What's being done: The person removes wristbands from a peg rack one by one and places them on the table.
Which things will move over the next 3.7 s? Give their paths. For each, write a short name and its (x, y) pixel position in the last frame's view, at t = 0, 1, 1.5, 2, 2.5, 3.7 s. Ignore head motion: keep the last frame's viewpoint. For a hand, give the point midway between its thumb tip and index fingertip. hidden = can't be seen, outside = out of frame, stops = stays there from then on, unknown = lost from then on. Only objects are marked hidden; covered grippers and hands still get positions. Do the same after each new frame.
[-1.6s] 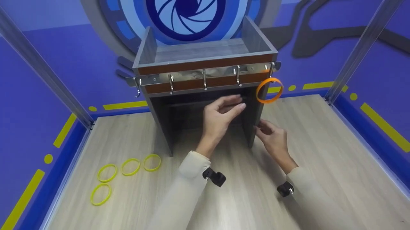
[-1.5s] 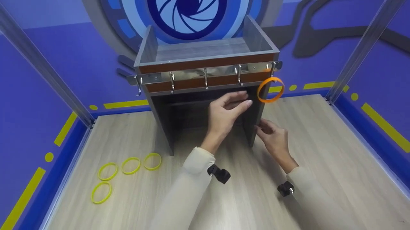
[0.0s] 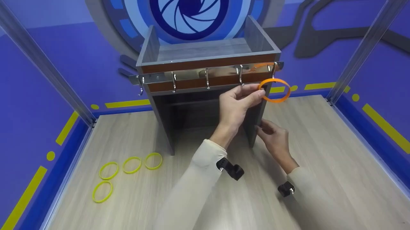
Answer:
orange wristband: (275, 91) (233, 115) (196, 131) (159, 149) (135, 170) (127, 185)
left hand: (264, 93) (224, 116) (189, 133) (153, 153) (128, 171) (120, 188)

